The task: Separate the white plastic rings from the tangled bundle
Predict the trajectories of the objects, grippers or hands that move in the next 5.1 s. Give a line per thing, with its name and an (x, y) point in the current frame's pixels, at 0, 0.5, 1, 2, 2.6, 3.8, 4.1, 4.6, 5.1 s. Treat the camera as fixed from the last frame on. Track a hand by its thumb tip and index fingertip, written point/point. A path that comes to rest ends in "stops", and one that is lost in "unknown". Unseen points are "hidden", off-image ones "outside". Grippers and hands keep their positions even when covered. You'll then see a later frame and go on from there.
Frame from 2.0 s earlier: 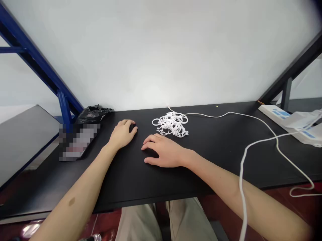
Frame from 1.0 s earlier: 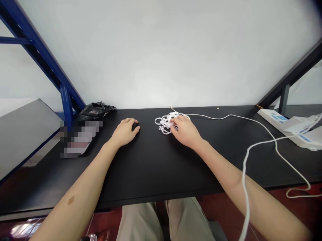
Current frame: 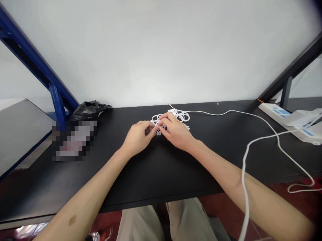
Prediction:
white plastic ring: (160, 127) (156, 127) (156, 125) (163, 129) (162, 130) (123, 119) stops
white plastic ring: hidden hidden hidden hidden hidden hidden (166, 132) (163, 138) (156, 129)
left hand: (157, 128)/(155, 131) (151, 125)/(149, 127) (151, 122)/(149, 122) (157, 126)/(156, 123) (156, 127)/(154, 127) (121, 119)/(119, 122) (131, 119)/(130, 121) (158, 143)/(153, 145) (149, 129)/(148, 129)
right hand: (160, 127)/(159, 127) (157, 130)/(157, 132) (161, 126)/(155, 127) (154, 133)/(154, 124) (155, 134)/(155, 128) (163, 141)/(156, 136) (164, 130)/(159, 131) (160, 127)/(157, 129) (153, 137)/(152, 123)

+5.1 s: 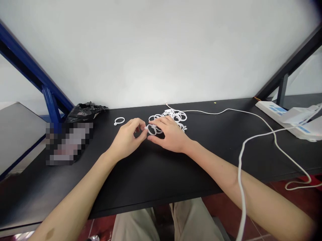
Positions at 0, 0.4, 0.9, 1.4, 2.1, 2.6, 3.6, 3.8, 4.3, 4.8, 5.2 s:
white plastic ring: (152, 130) (155, 129) (157, 133) (150, 126) (120, 120) (120, 120) (120, 120) (120, 120) (120, 120) (120, 120) hidden
white plastic ring: hidden hidden hidden hidden (162, 126) (152, 127) (154, 132) (154, 132) (148, 127) (121, 118) (123, 121)
left hand: (146, 130)/(144, 130) (148, 130)/(146, 129) (146, 131)/(148, 133) (144, 126)/(143, 127) (127, 121)/(125, 120) (145, 130)/(145, 129) (145, 129)/(147, 131) (145, 130)/(147, 133) (140, 125)/(142, 126) (117, 120)/(116, 121) (126, 120)/(125, 121)
right hand: (149, 137)/(149, 124) (151, 135)/(149, 124) (151, 138)/(152, 133) (150, 133)/(152, 120) (159, 127)/(159, 130) (152, 130)/(152, 130) (149, 139)/(150, 131) (150, 140)/(150, 132) (149, 138)/(151, 122) (155, 137)/(155, 131) (162, 132)/(161, 134)

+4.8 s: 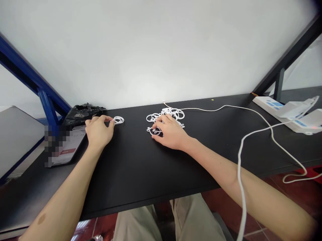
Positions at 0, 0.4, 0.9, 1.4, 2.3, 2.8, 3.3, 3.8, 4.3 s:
white plastic ring: hidden (159, 128) (152, 128) (153, 131) (152, 132) (116, 119) hidden hidden hidden
white plastic ring: hidden hidden hidden hidden hidden (154, 131) (145, 131) (146, 128) (151, 132)
left hand: (115, 120)/(114, 122) (123, 120)/(123, 121) (145, 131)/(144, 127) (145, 131)/(145, 130) (143, 132)/(144, 132) (117, 122)/(112, 123) (142, 130)/(142, 124) (140, 128)/(139, 127) (144, 132)/(143, 130)
right hand: (153, 136)/(153, 130) (160, 131)/(158, 133) (151, 131)/(150, 132) (146, 139)/(147, 128) (145, 140)/(145, 128) (154, 133)/(155, 136) (148, 135)/(147, 137) (147, 138)/(146, 124) (147, 139)/(147, 130)

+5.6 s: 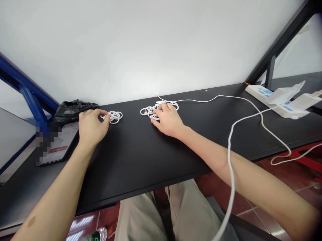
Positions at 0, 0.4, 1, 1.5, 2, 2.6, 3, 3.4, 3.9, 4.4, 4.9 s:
white plastic ring: (155, 118) (152, 118) (143, 120) (143, 122) (145, 124) (147, 126) (147, 127) (135, 114) (116, 115) stops
white plastic ring: hidden hidden hidden hidden hidden hidden hidden hidden (151, 116) (146, 121) (144, 122)
left hand: (111, 115)/(108, 116) (119, 116)/(118, 115) (137, 121)/(139, 120) (138, 121)/(139, 121) (137, 122)/(139, 122) (138, 125)/(139, 126) (137, 125)/(139, 128) (128, 116)/(128, 116) (115, 116)/(111, 113) (141, 125)/(140, 124) (136, 123)/(137, 124)
right hand: (153, 119)/(154, 115) (151, 117)/(150, 116) (143, 117)/(139, 118) (139, 124)/(134, 119) (139, 130)/(140, 121) (142, 130)/(142, 126) (142, 132)/(142, 128) (141, 125)/(144, 111) (150, 118)/(151, 119) (143, 123)/(144, 125) (153, 125)/(142, 115)

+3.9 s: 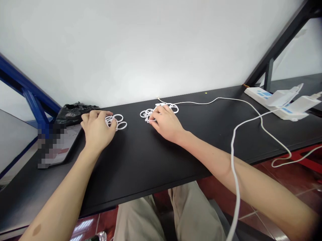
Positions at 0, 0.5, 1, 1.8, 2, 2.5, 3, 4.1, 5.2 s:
white plastic ring: (151, 118) (146, 123) (144, 124) (141, 121) (141, 121) (136, 118) (148, 125) (118, 114) (117, 116)
left hand: (117, 119)/(113, 116) (142, 127)/(141, 127) (137, 125)/(138, 126) (135, 125)/(135, 127) (135, 125)/(134, 127) (130, 122)/(130, 124) (138, 125)/(140, 126) (114, 119)/(112, 121) (142, 132)/(139, 134)
right hand: (150, 121)/(151, 122) (144, 126)/(145, 127) (153, 127)/(143, 118) (149, 115)/(149, 114) (151, 112)/(152, 113) (155, 121)/(150, 117) (141, 132)/(142, 122) (148, 131)/(149, 130) (142, 138)/(141, 122)

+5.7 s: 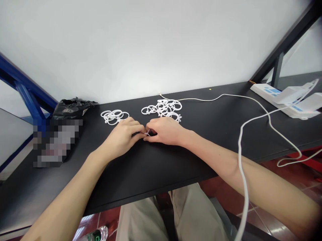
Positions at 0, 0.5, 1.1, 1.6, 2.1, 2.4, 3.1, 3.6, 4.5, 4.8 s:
white plastic ring: (152, 132) (152, 125) (149, 126) (125, 125) (125, 125) hidden hidden hidden hidden hidden
white plastic ring: hidden hidden hidden (163, 111) (162, 110) (146, 118) (151, 127) (138, 114) (124, 117) hidden
white plastic ring: hidden hidden hidden hidden hidden hidden hidden hidden (166, 121) (155, 124)
left hand: (145, 133)/(145, 137) (144, 129)/(144, 131) (146, 128)/(146, 129) (117, 115)/(117, 117) (113, 115)/(111, 114) (141, 122)/(140, 119) (143, 127)/(143, 129) (132, 119)/(131, 122) (127, 117)/(128, 117) (143, 124)/(144, 120)
right hand: (145, 139)/(149, 134) (147, 131)/(144, 125) (146, 123)/(141, 122) (160, 112)/(162, 108) (160, 111)/(159, 114) (147, 121)/(149, 123) (145, 132)/(145, 126) (148, 125)/(151, 113) (161, 114)/(160, 116) (150, 118)/(150, 119)

